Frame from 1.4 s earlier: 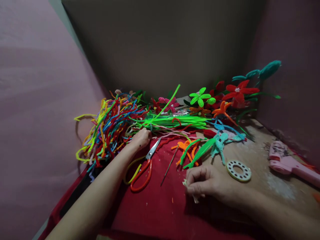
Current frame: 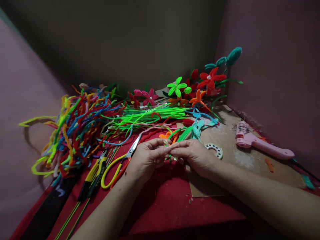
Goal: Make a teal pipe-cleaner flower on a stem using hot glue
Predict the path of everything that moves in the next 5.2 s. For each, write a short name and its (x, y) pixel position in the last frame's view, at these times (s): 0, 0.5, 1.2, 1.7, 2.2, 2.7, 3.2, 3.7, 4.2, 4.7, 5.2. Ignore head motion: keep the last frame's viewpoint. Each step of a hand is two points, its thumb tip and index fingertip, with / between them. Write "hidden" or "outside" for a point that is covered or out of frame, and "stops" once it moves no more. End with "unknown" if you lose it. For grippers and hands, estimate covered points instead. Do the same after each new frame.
white flower stamen bundle: (169, 152) (170, 155) (174, 154) (174, 157) hidden hidden hidden (171, 159) (173, 161) hidden hidden
left hand: (170, 149)/(169, 145) (173, 150)/(170, 149) (170, 152)/(174, 154) (169, 154)/(169, 158) (170, 160)/(171, 157) (172, 163)/(174, 157) (173, 154)/(170, 148) (172, 152)/(170, 158) (172, 154)/(171, 157) (172, 156)/(170, 157) (174, 159)/(169, 153)
right hand: (171, 154)/(168, 155) (171, 154)/(172, 159) (174, 142)/(173, 152) (171, 154)/(171, 154) (172, 158)/(168, 155) (174, 161)/(170, 159) (169, 157)/(168, 154) (173, 159)/(167, 149) (168, 157)/(170, 162) (169, 161)/(169, 159) (170, 159)/(169, 158)

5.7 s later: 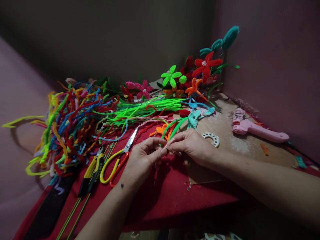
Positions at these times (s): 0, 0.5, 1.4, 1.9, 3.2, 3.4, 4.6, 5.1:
left hand: (169, 148)/(166, 145) (168, 152)/(172, 148) (163, 159)/(169, 156) (162, 170)/(166, 172) (160, 166)/(163, 169) (163, 162)/(160, 171) (163, 161)/(159, 169) (163, 164)/(162, 173)
right hand: (169, 150)/(165, 151) (171, 153)/(174, 158) (169, 157)/(169, 157) (171, 168)/(171, 170) (164, 166)/(166, 169) (170, 160)/(168, 168) stops

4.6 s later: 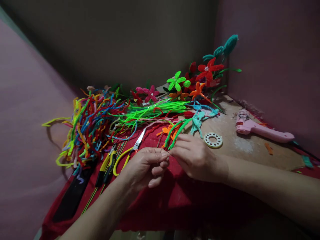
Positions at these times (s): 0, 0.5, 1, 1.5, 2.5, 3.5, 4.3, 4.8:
white flower stamen bundle: hidden hidden hidden hidden (160, 125) (166, 129) (176, 125) (176, 125)
thin green stem wire: (168, 154) (169, 155) hidden hidden (152, 154) (159, 143) (165, 136) (165, 146)
left hand: (169, 155)/(165, 161) (169, 158)/(168, 166) (169, 160)/(170, 148) (168, 155)/(171, 159) (159, 128)/(159, 133) (169, 134)/(168, 140) (164, 135)/(164, 136) (173, 136)/(176, 136)
right hand: (175, 154)/(174, 161) (174, 154)/(173, 162) (174, 156)/(174, 161) (173, 154)/(174, 158) (178, 123)/(173, 120) (163, 136)/(166, 134) (172, 127)/(177, 132) (174, 126)/(176, 128)

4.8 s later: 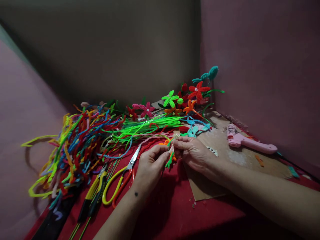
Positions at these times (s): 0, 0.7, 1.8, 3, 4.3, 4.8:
white flower stamen bundle: (174, 141) (174, 143) (174, 144) (172, 148) (174, 145) (173, 146)

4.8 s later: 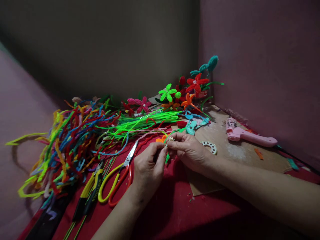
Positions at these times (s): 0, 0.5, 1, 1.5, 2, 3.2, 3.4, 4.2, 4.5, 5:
white flower stamen bundle: (170, 141) (169, 143) (157, 136) (162, 138) (169, 144) (160, 139) (162, 141) (167, 144) (167, 142) (169, 147)
thin green stem wire: hidden hidden (151, 162) (154, 163) (162, 171) (155, 174) (157, 171) (161, 170) (162, 169) (161, 167)
tape roll with white perforated core: (208, 148) (208, 148) (208, 149) (208, 147) (183, 167) (171, 155) hidden hidden hidden hidden
left hand: (166, 150)/(168, 150) (167, 149)/(167, 153) (157, 142)/(155, 144) (160, 143)/(160, 144) (167, 152)/(170, 151) (161, 146)/(165, 143) (163, 147)/(165, 147) (170, 150)/(169, 153) (170, 150)/(169, 154) (169, 152)/(171, 154)
right hand: (167, 143)/(169, 143) (167, 148)/(166, 144) (201, 137)/(201, 144) (213, 152)/(204, 141) (191, 173)/(179, 156) (170, 150)/(174, 160) (164, 153)/(165, 163) (166, 149)/(170, 160) (167, 148)/(171, 159) (167, 154)/(163, 154)

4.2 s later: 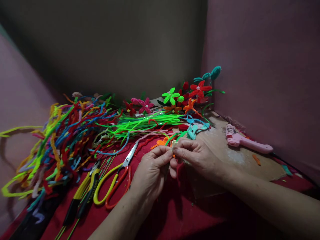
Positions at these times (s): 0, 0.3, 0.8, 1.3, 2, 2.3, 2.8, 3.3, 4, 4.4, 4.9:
white flower stamen bundle: (173, 144) (173, 142) (175, 148) (181, 152) (177, 142) (174, 142) (173, 143) (178, 150) (176, 145) stops
thin green stem wire: (167, 170) (168, 169) (167, 167) hidden hidden hidden (167, 169) (171, 161) (168, 169) (165, 174) (162, 182)
left hand: (176, 150)/(174, 153) (176, 150)/(174, 155) (175, 152)/(177, 155) (179, 157)/(179, 160) (173, 156)/(176, 149) (171, 155)/(176, 151) (174, 152)/(174, 150) (175, 160)/(174, 161) (172, 157)/(174, 155) (173, 152)/(176, 157) (174, 154)/(176, 163)
right hand: (173, 150)/(176, 160) (173, 148)/(176, 160) (174, 154)/(170, 154) (178, 155)/(178, 158) (174, 148)/(176, 149) (173, 150)/(172, 148) (176, 153)/(177, 152) (176, 162)/(177, 157) (173, 151)/(175, 149) (174, 153)/(176, 150) (176, 155)/(180, 159)

